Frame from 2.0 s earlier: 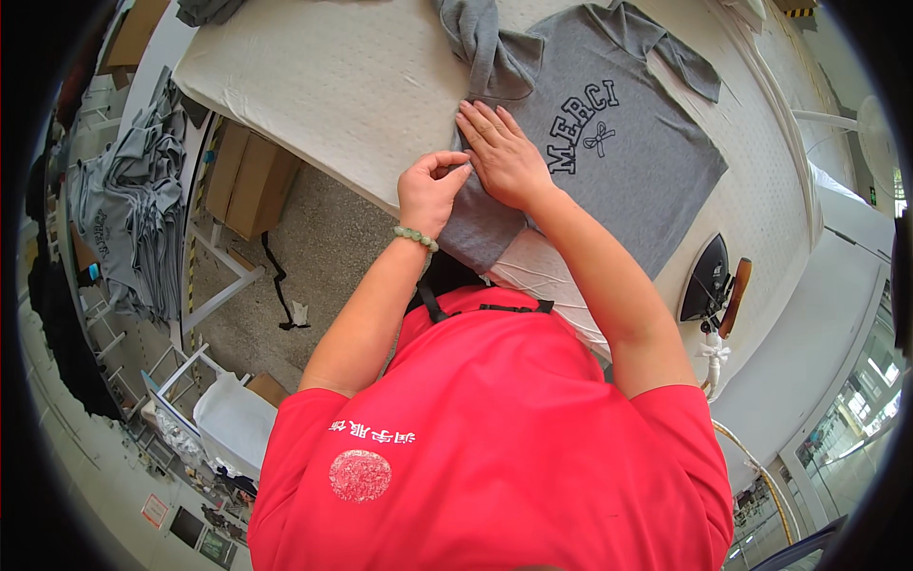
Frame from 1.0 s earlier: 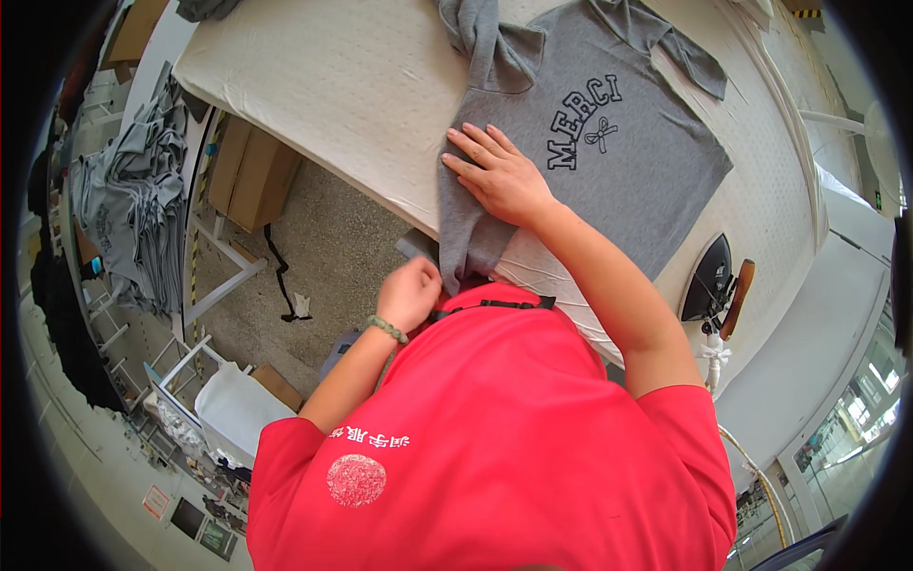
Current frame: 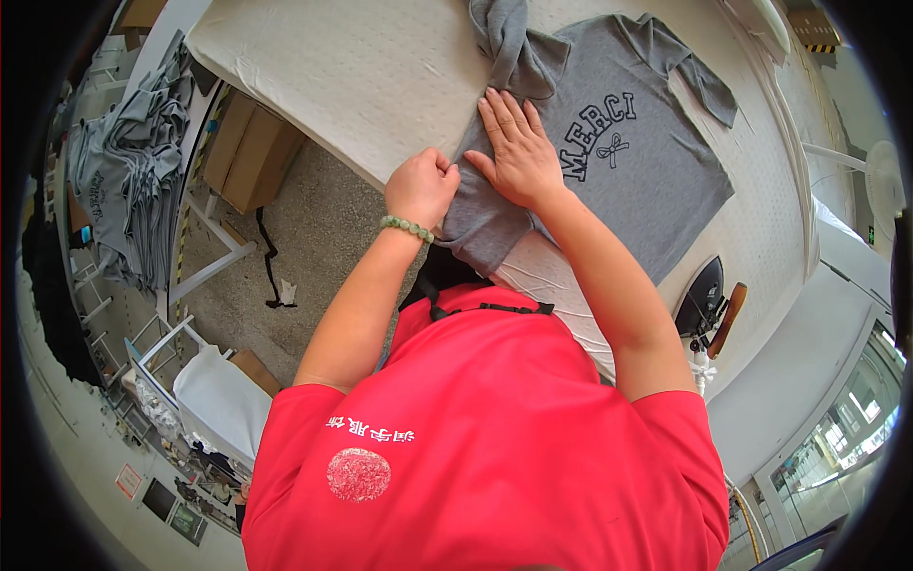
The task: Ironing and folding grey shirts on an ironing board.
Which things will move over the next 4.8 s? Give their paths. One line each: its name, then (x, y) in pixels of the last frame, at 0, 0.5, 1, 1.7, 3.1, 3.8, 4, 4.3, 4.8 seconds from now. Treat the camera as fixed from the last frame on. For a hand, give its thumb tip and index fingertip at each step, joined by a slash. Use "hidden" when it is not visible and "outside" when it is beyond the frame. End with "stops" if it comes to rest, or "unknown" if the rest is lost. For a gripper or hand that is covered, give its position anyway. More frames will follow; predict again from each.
grey MERCI hoodie: (602, 154) (604, 150) (605, 151) (602, 152) (613, 118) (606, 140) stops
black steam iron with wooden handle: (706, 303) (706, 303) (706, 303) (705, 304) (490, 159) (606, 213) (606, 212) (602, 212) (580, 208)
left hand: (453, 169)/(443, 172) (455, 167)/(454, 160) (443, 168)/(432, 160) (449, 159)/(491, 95) (450, 208)/(433, 201) (446, 269)/(435, 267) (454, 207)/(428, 189) (482, 159)/(454, 146) (460, 207)/(441, 212)
right hand: (474, 149)/(481, 102) (528, 233)/(521, 204) (501, 247)/(497, 200) (720, 309)/(725, 317) (504, 159)/(517, 140) (626, 218)/(635, 195) (627, 209)/(634, 194) (623, 204)/(630, 193) (594, 203)/(604, 186)

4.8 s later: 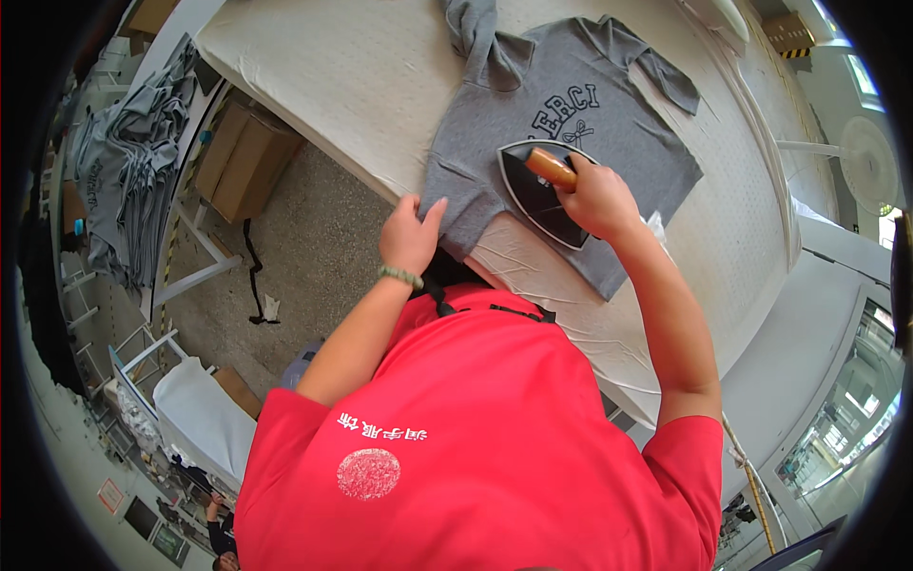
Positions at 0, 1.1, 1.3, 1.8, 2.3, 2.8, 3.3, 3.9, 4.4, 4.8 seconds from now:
grey MERCI hoodie: (573, 128) (572, 132) (566, 146) (563, 148) (562, 141) stops
black steam iron with wooden handle: (549, 190) (612, 208) (612, 208) (612, 208) (612, 208) (612, 208) (612, 208) (604, 196) (585, 48) (551, 46)
left hand: (435, 196)/(418, 204) (550, 46)/(554, 36) (518, 44)/(512, 42) (509, 46)/(501, 45) (526, 33)/(553, 32) (526, 32)/(554, 31) (529, 32)/(564, 33) (542, 34)/(568, 33) (524, 36)/(542, 34) (491, 37)/(495, 31)
right hand: (562, 183)/(572, 170) (631, 172)/(642, 149) (602, 70)/(598, 61) (574, 29)/(571, 28) (578, 32)/(576, 22) (660, 54)/(667, 47) (628, 80)/(635, 56) (602, 209)/(628, 201) (588, 38)/(604, 51) (550, 45)/(561, 49)

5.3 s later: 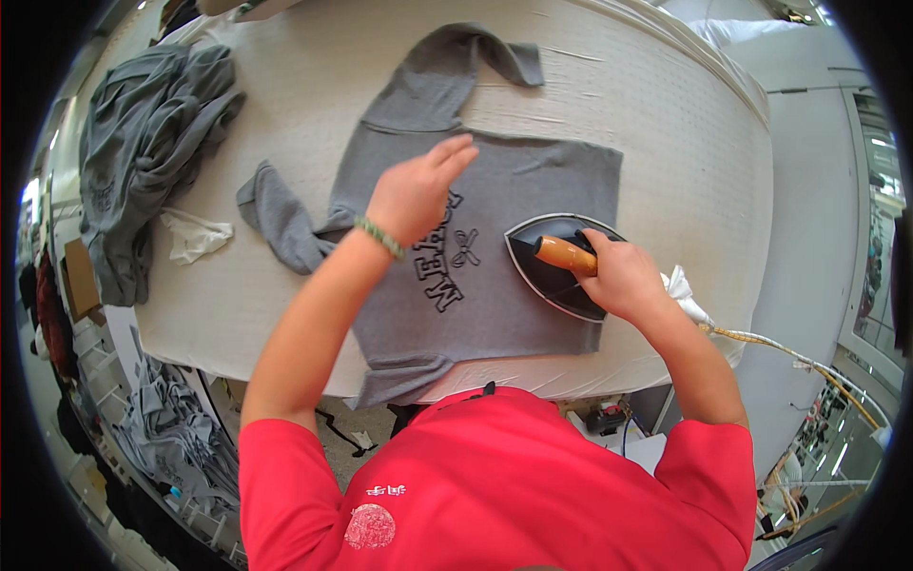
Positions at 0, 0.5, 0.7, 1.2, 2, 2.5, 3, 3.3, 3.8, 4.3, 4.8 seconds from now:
grey MERCI hoodie: (459, 247) (457, 252) (453, 253) (464, 235) (457, 242) (463, 242) (464, 247) (464, 247) (464, 247) (469, 246) (481, 246)
black steam iron with wooden handle: (566, 263) (612, 164) (560, 156) (591, 149) (589, 352) (500, 353) (640, 334) (642, 334) (645, 315) (648, 309) (649, 308)
left hand: (441, 177)/(463, 157) (445, 121)/(434, 117) (439, 121)/(431, 116) (506, 291)/(510, 243) (430, 370)/(444, 357) (418, 370)/(422, 362) (501, 327)/(507, 301) (587, 256)/(581, 212) (589, 300)/(585, 255) (589, 242)/(601, 240) (589, 253)/(601, 249)
right hand: (578, 270)/(590, 230) (630, 172)/(624, 141) (577, 162)/(574, 140) (592, 138)/(609, 134) (593, 367)/(603, 340) (508, 355)/(522, 342) (647, 326)/(658, 319) (639, 335)/(658, 318) (639, 324)/(662, 306) (645, 309)/(665, 293) (642, 309)/(665, 292)

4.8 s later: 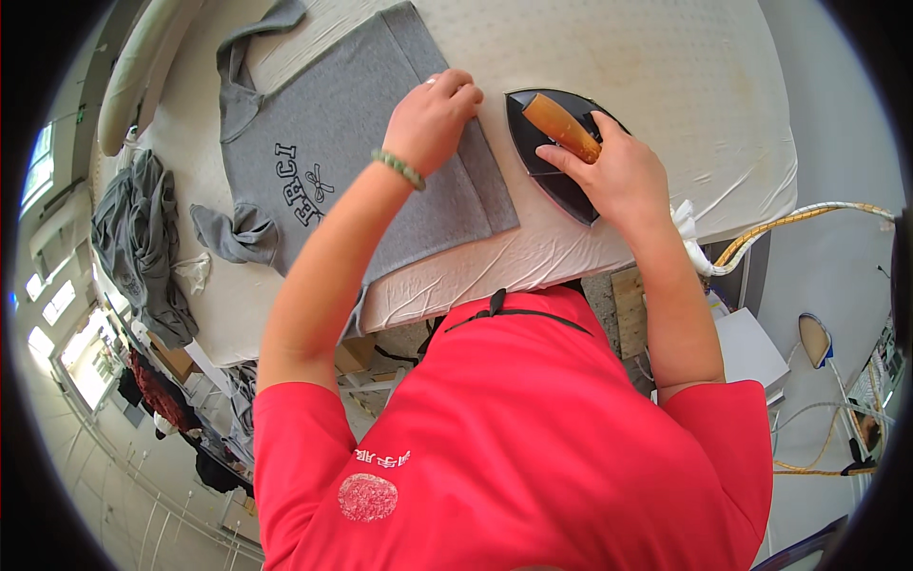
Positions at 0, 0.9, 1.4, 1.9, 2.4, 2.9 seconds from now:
grey MERCI hoodie: (328, 174) (330, 184) (330, 184) (345, 183) (337, 174) (323, 191)
black steam iron with wooden handle: (562, 147) (411, 26) (357, 61) (229, 165) (421, 126) (605, 103)
left hand: (465, 116)/(476, 104) (284, 236)/(268, 208) (245, 138)/(230, 142) (209, 122)/(212, 123) (325, 299)/(325, 296) (331, 316)/(348, 316)
right hand: (545, 152)/(600, 118) (404, 18)/(446, 3) (368, 51)/(385, 14) (217, 151)/(247, 145) (441, 109)/(443, 74) (546, 28)/outside

